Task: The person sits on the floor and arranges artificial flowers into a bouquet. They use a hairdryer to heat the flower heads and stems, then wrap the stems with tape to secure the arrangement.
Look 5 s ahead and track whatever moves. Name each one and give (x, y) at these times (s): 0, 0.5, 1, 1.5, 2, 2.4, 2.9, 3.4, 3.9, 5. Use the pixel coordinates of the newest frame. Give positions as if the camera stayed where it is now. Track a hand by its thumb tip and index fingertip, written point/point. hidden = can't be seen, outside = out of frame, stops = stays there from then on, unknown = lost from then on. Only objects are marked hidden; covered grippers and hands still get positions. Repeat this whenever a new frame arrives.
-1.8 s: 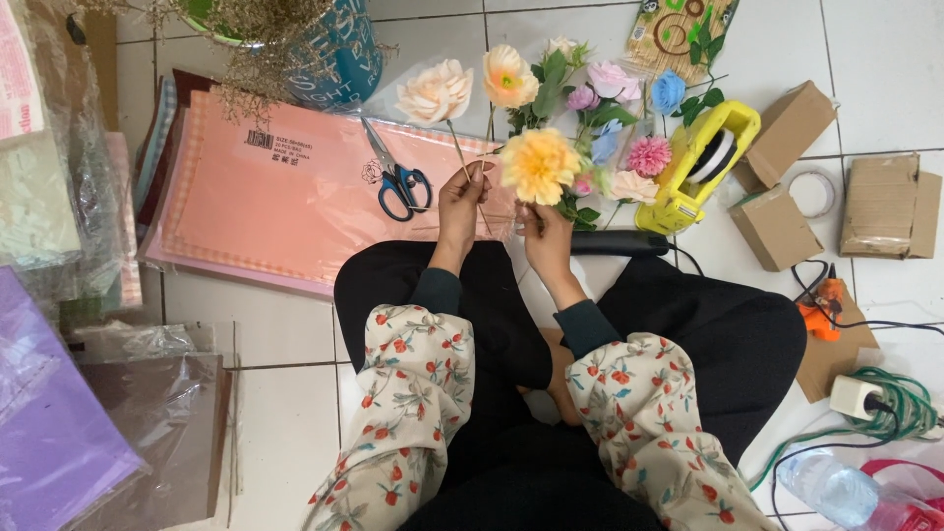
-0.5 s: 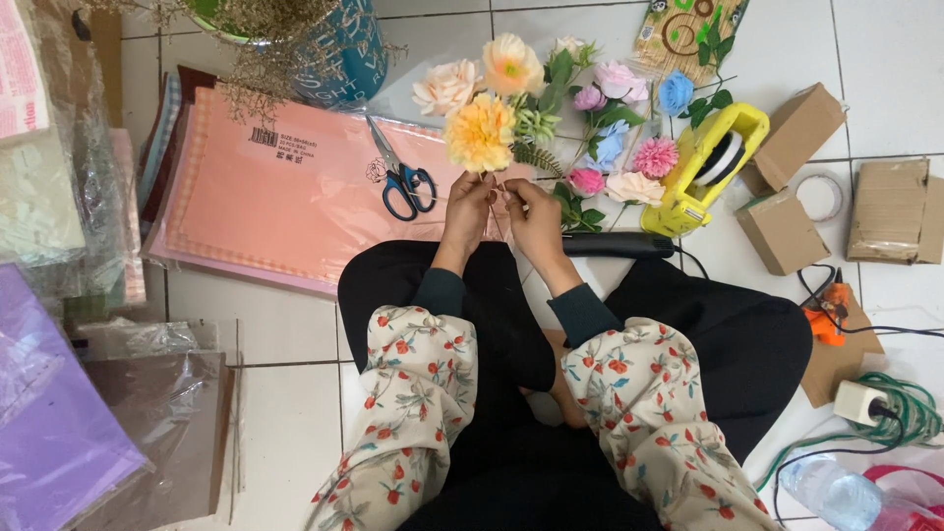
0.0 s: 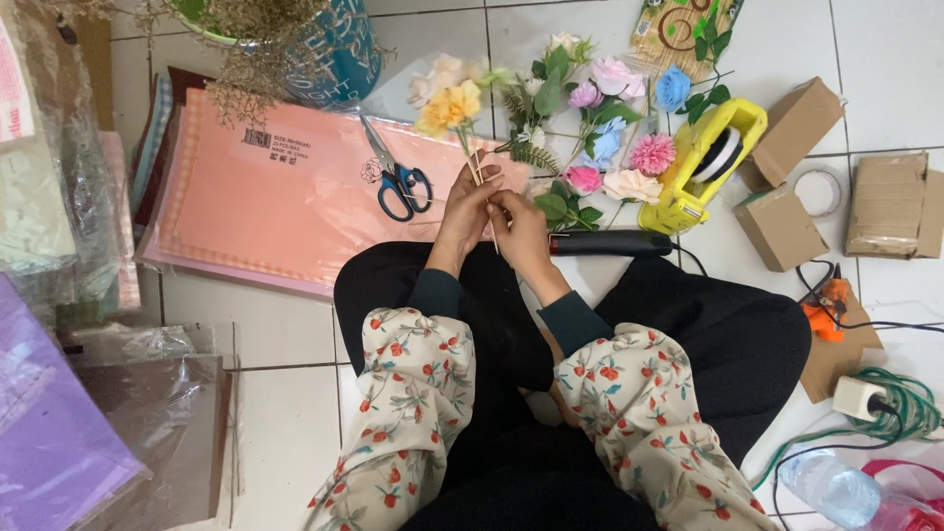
bunch of peach and yellow artificial flowers: (453, 97) (441, 102) (466, 85) (463, 82) (465, 77) (453, 84) (462, 85) (473, 69) (465, 73) (443, 55)
left hand: (496, 182)/(484, 152) (469, 168)/(482, 166) (485, 171)/(494, 171) (480, 172)/(488, 171) (483, 165)/(490, 165) (467, 154)/(486, 163) (473, 166)/(485, 170) (467, 157)/(483, 156) (486, 158)/(494, 161) (506, 187)/(494, 160)
right hand: (491, 206)/(488, 202) (481, 227)/(486, 221) (485, 216)/(486, 220) (483, 221)/(481, 217) (487, 220)/(483, 222) (490, 218)/(486, 217) (496, 221)/(489, 216) (509, 202)/(506, 196) (491, 198)/(488, 192) (554, 108)/(558, 113)

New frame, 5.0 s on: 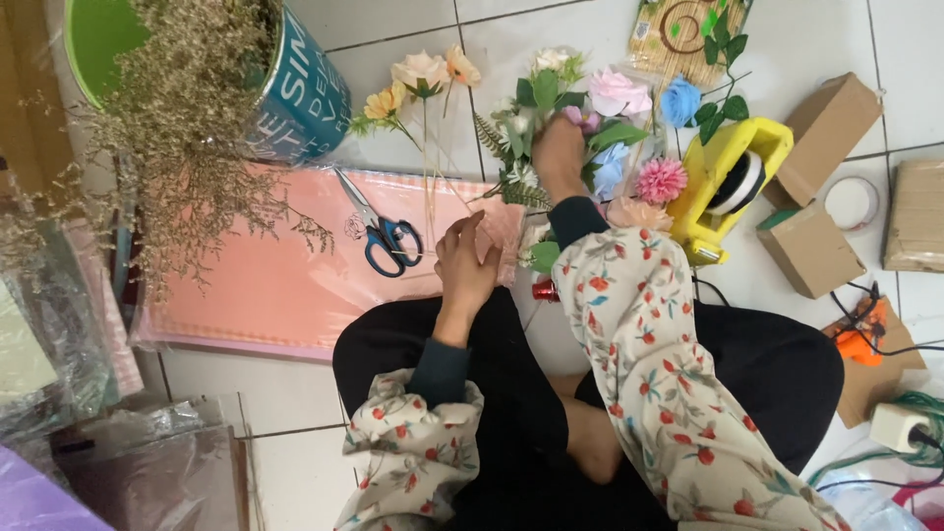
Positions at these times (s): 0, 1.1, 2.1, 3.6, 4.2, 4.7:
white artificial rose with leaves: (552, 71) (571, 163) (573, 328) (594, 369) (594, 364) (532, 290)
black heat gun with red nozzle: (546, 291) (546, 291) (546, 291) (648, 440) (653, 436) outside
left hand: (498, 244)/(483, 213) (543, 251)/(541, 227) (572, 329)/(570, 325) (568, 320)/(563, 324) (558, 328)/(570, 314) (516, 288)/(519, 264)
right hand: (545, 134)/(550, 137) (564, 221)/(566, 220) (583, 308)/(578, 300) (642, 311)/(648, 298) (656, 308)/(659, 307) (813, 389)/(786, 358)

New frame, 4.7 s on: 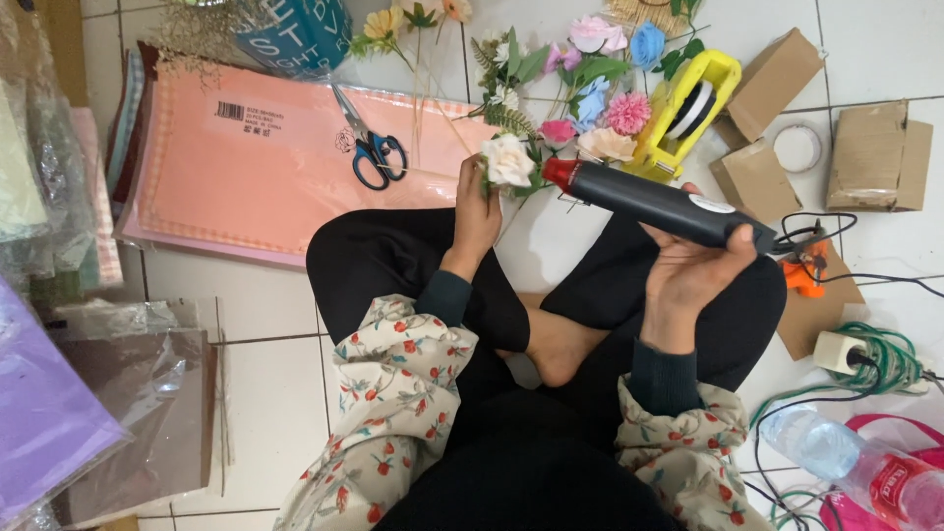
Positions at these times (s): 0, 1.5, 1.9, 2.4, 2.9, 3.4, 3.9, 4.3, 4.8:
white artificial rose with leaves: (506, 162) (526, 180) (518, 180) (518, 181) (524, 186) (500, 163) (506, 171) (524, 176) (510, 172)
black heat gun with red nozzle: (656, 205) (634, 232) (634, 222) (642, 215) (654, 211) (589, 232) (590, 211) (611, 193) (603, 208)
left hand: (493, 182)/(497, 155) (513, 191)/(519, 189) (513, 187)/(515, 181) (511, 188)/(516, 179) (515, 191)/(519, 186) (503, 182)/(506, 189) (509, 189)/(507, 205) stops
right hand: (745, 226)/(725, 210) (682, 243)/(702, 225) (686, 237)/(704, 219) (679, 230)/(702, 210) (690, 231)/(712, 210) (608, 265)/(642, 239) (607, 240)/(639, 222) (627, 217)/(656, 203) (627, 226)/(654, 214)

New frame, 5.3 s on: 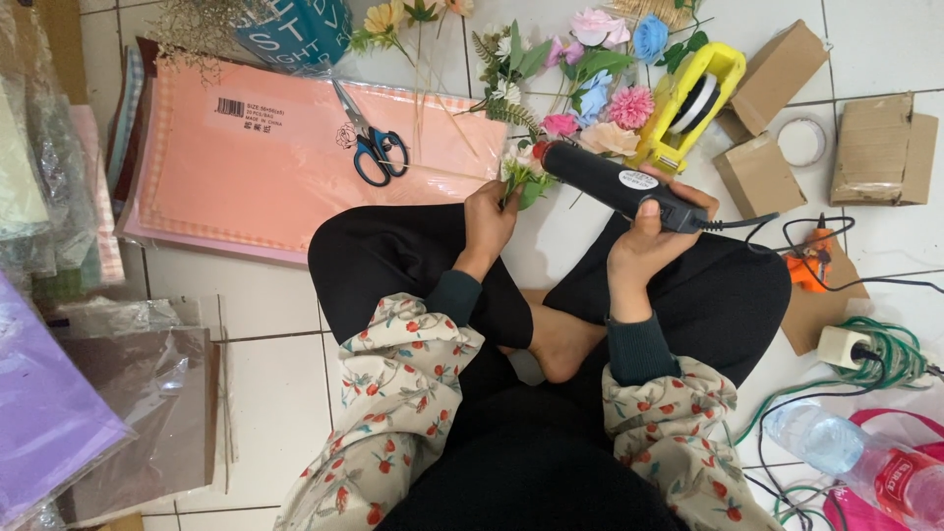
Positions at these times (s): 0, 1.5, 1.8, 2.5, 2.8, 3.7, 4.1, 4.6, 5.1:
white artificial rose with leaves: (522, 167) (514, 169) (514, 167) (492, 158) (507, 160) (500, 160) (507, 161) (522, 165) (504, 162)
black heat gun with red nozzle: (619, 186) (604, 193) (608, 192) (577, 206) (595, 191) (594, 198) (607, 186) (623, 180) (616, 201)
left hand: (515, 188)/(511, 205) (509, 180)/(508, 200) (504, 178)/(511, 196) (497, 177)/(494, 194) (506, 179)/(502, 198) (503, 181)/(503, 188) (509, 183)/(507, 192) (521, 186)/(519, 194) (503, 184)/(503, 195)
right hand: (654, 198)/(675, 191) (628, 216)/(657, 202) (633, 211)/(659, 199) (599, 229)/(626, 210) (618, 214)/(642, 199) (628, 220)/(650, 207) (643, 209)/(664, 197) (670, 190)/(686, 185) (669, 216)/(684, 206)

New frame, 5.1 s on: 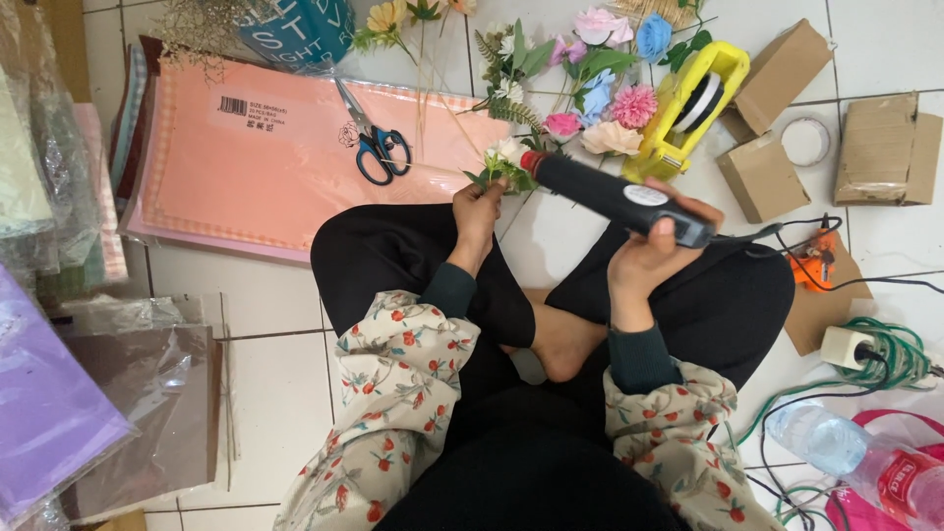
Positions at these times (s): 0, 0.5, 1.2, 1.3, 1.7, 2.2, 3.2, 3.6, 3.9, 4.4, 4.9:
white artificial rose with leaves: (504, 161) (520, 164) (504, 162) (510, 165) (525, 168) (504, 163) (515, 165) (499, 163) (499, 161) (514, 168) (521, 165)
black heat gun with red nozzle: (617, 199) (616, 182) (597, 195) (603, 185) (619, 174) (600, 193) (611, 181) (614, 199) (596, 194) (606, 185) (631, 174)
right hand: (670, 215)/(685, 204) (659, 192)/(676, 188) (631, 208)/(655, 199) (634, 201)/(656, 193) (661, 185)/(676, 181) (632, 207)/(654, 197) (644, 191)/(663, 188) (674, 213)/(684, 202) (629, 210)/(647, 199) (645, 197)/(662, 190) (678, 192)/(693, 186)

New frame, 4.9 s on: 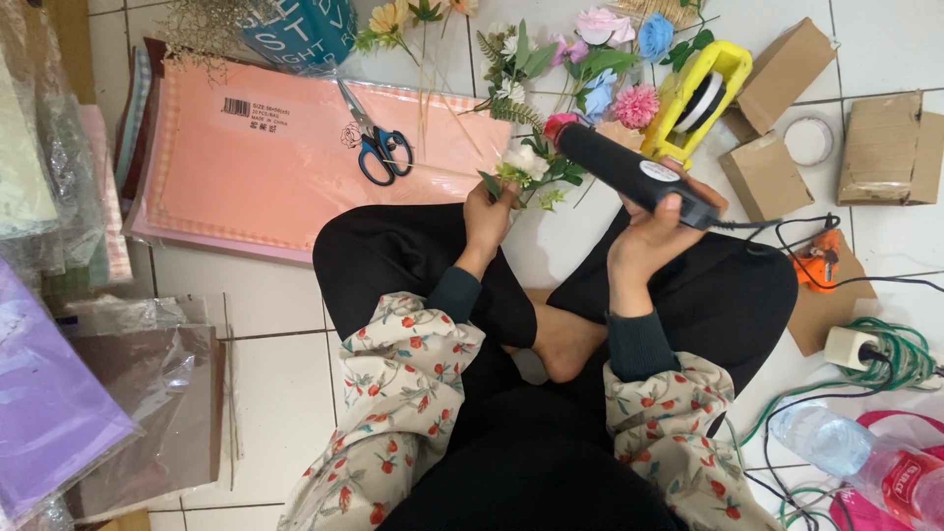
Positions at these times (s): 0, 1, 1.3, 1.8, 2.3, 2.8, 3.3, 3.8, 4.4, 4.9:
white artificial rose with leaves: (524, 165) (521, 166) (495, 163) (508, 169) (518, 169) (497, 170) (511, 169) (491, 160) (516, 159) (511, 156)
black heat gun with red nozzle: (634, 174) (626, 177) (613, 198) (613, 184) (621, 178) (597, 195) (612, 184) (620, 194) (648, 181) (643, 201)
left hand: (510, 183)/(512, 190) (504, 191)/(503, 187) (498, 187)/(499, 185) (502, 188)/(509, 189) (499, 186)/(500, 193) (494, 184)/(493, 190) (502, 182)/(495, 182) (492, 179)/(491, 183) (513, 169)/(514, 172) (508, 166)/(498, 148)
right hand: (681, 192)/(696, 186) (675, 193)/(686, 187) (675, 208)/(683, 199) (665, 196)/(677, 191) (677, 192)/(688, 184) (650, 208)/(663, 200) (664, 197)/(676, 189) (684, 210)/(694, 200) (721, 203)/(722, 192) (715, 209)/(720, 196)

